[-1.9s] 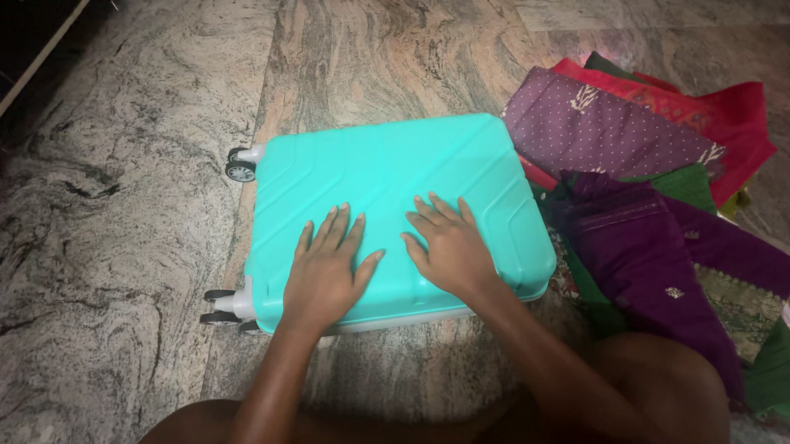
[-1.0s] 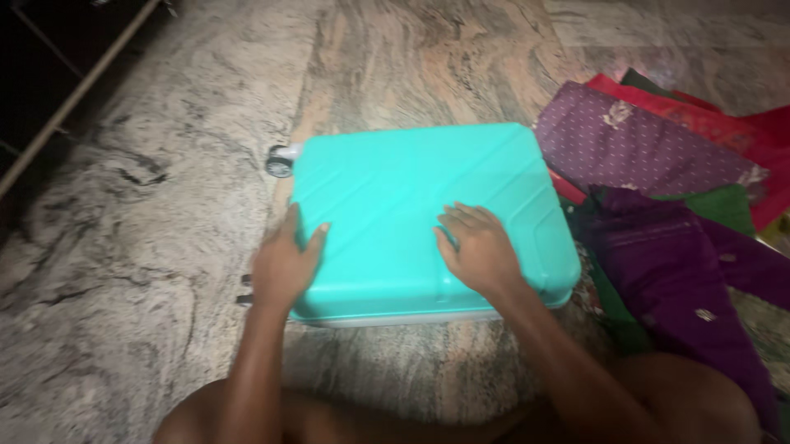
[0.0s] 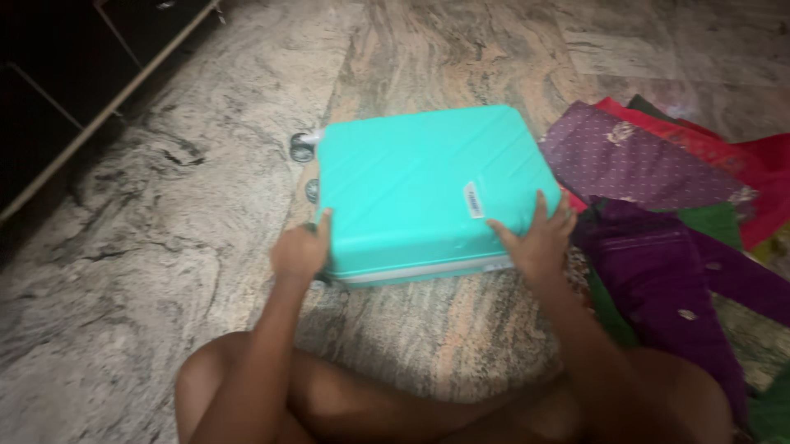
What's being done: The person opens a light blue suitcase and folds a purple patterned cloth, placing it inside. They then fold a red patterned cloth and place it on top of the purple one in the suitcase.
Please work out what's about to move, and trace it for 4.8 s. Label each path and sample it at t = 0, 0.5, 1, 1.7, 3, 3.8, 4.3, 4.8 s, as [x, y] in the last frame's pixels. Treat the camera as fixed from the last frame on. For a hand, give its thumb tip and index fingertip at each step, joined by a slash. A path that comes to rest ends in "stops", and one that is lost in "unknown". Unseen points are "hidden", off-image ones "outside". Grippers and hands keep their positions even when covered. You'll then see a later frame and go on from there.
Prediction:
light blue suitcase: [432, 194] [435, 190] [415, 176] [428, 169] [449, 169] stops
left hand: [327, 210]/[315, 241] [470, 304]/[428, 283] [408, 237]/[416, 242] [381, 256]/[388, 245] [381, 246]/[381, 256] [414, 271]/[418, 278] [411, 267]/[417, 271] [389, 247]/[390, 257]
right hand: [493, 223]/[543, 192] [418, 236]/[474, 204] [459, 204]/[472, 167] [379, 243]/[369, 219] [387, 244]/[388, 248] [413, 288]/[420, 288] [419, 285]/[422, 286] [393, 274]/[396, 275]

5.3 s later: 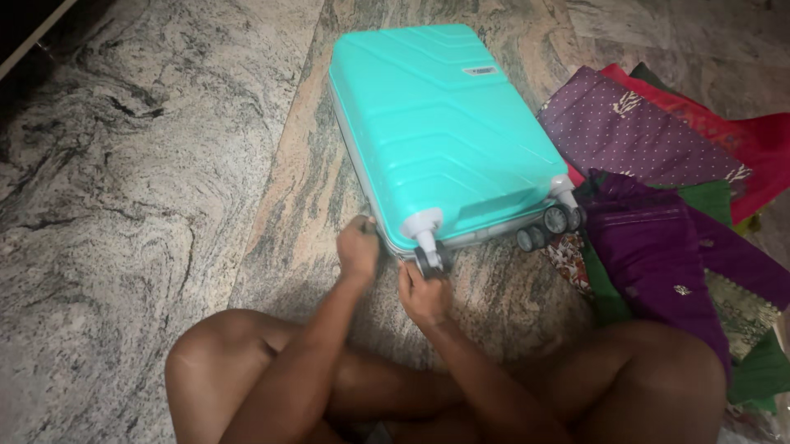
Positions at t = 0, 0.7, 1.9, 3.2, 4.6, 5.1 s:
light blue suitcase: [442, 138] [445, 139] [392, 135] [379, 142] [388, 158] [383, 154]
left hand: [370, 220]/[373, 226] [423, 269]/[385, 240] [361, 238]/[339, 237] [269, 225]/[260, 210] [396, 257]/[393, 249] [369, 251]/[372, 249]
right hand: [404, 269]/[405, 270] [414, 269]/[417, 260] [424, 270]/[433, 258] [412, 219]/[420, 227] [501, 254]/[517, 257] [419, 234]/[433, 190]

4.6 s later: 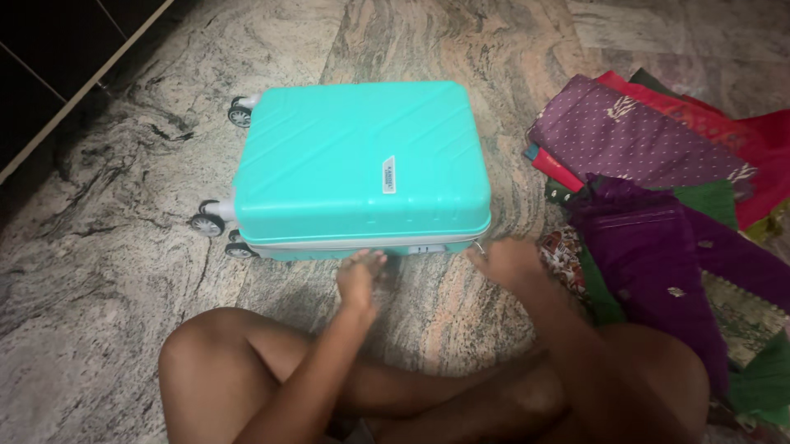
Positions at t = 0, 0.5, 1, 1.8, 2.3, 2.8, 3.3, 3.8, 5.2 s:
light blue suitcase: [363, 168] [360, 165] [359, 170] [367, 167] [328, 171] [332, 170] [323, 170] [309, 160] [375, 149]
left hand: [371, 256]/[370, 249] [349, 251]/[351, 249] [405, 260]/[409, 253] [406, 243]/[411, 245] [301, 248]/[302, 250] [415, 258]/[416, 258] [344, 280]/[350, 272] [283, 270]/[291, 264] [259, 172]/[262, 170]
right hand: [467, 253]/[486, 257] [387, 233]/[397, 194] [488, 238]/[495, 230] [433, 260]/[441, 264] [401, 277]/[403, 287] [434, 245]/[434, 247] [376, 287]/[381, 289] [383, 242]/[387, 246] [361, 251]/[377, 188]

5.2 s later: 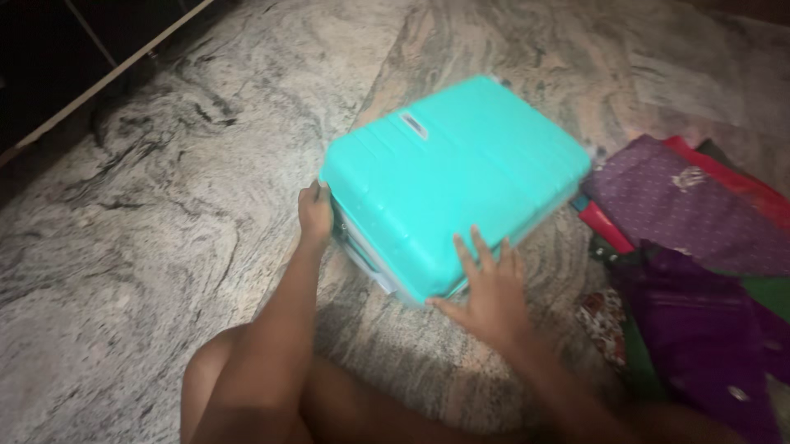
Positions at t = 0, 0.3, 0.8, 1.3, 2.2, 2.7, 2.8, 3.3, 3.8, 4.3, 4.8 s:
light blue suitcase: [452, 187] [492, 209] [490, 201] [488, 198] [487, 199] [479, 200] [480, 199] [496, 204] [455, 183] [436, 223] [462, 267]
left hand: [322, 187]/[323, 184] [350, 218]/[352, 207] [349, 227]/[349, 231] [378, 298]/[374, 297] [390, 297]/[383, 283] [389, 285]/[378, 270] [383, 276]/[371, 260] [380, 133]/[373, 139] [351, 230]/[352, 239] [565, 372]/[547, 335] [336, 254]/[309, 251]
right hand: [429, 298]/[455, 233] [422, 298]/[436, 239] [422, 274]/[432, 216] [434, 282]/[459, 262] [410, 306]/[409, 303] [452, 295]/[458, 289] [475, 293]/[495, 286] [477, 234]/[539, 254] [527, 193]/[525, 197] [495, 205]/[514, 177] [528, 248]/[543, 214]

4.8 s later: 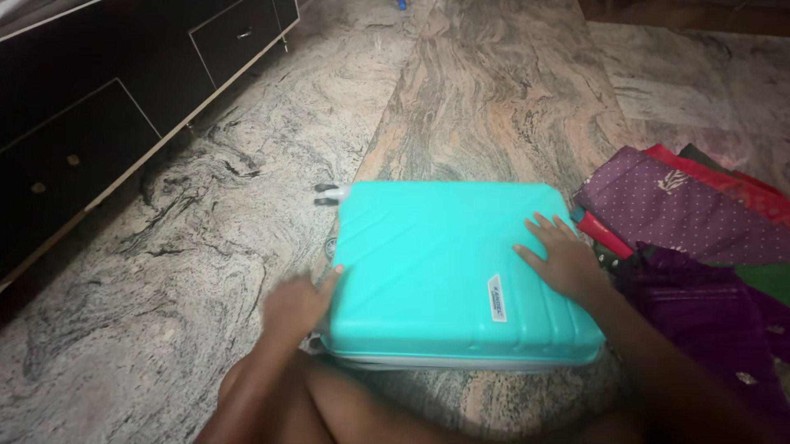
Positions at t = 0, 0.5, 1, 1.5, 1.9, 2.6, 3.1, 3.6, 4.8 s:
light blue suitcase: [459, 274] [476, 265] [483, 251] [483, 219] [478, 193] [464, 228] [469, 213] [468, 223] [463, 224]
left hand: [346, 267]/[322, 267] [378, 231]/[357, 243] [328, 225]/[339, 238] [369, 145]/[334, 128] [397, 131]/[376, 112] [399, 157]/[392, 139] [414, 279]/[405, 258] [385, 112]/[378, 118] [393, 257]/[372, 221]
right hand: [519, 254]/[531, 223] [543, 241]/[575, 215] [654, 253]/[608, 258] [608, 197]/[642, 156] [621, 112]/[639, 94] [559, 190]/[560, 182] [512, 210]/[510, 194] [551, 115]/[564, 118] [574, 277]/[585, 274]

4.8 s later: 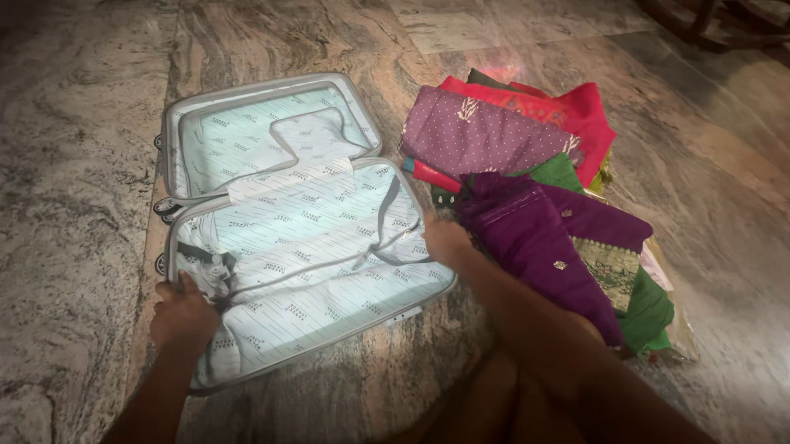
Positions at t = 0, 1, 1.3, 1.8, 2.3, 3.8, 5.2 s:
purple polka-dot cloth: [484, 136] [484, 136] [484, 136] [484, 136] [479, 148] [473, 243] [473, 236]
bundle of dark purple and green cloths: [565, 257] [603, 266] [630, 284] [670, 298] [678, 304] stops
left hand: [227, 303]/[179, 274] [204, 306]/[184, 278] [217, 306]/[189, 280] [220, 302]/[186, 279] [218, 286]/[190, 256] [311, 346]/[301, 362] [310, 338]/[304, 343]
right hand: [424, 233]/[432, 225] [514, 290]/[515, 254] [551, 298]/[535, 268] [590, 316]/[565, 279] [511, 144]/[534, 115] [487, 243]/[485, 245] [485, 219]/[477, 217]

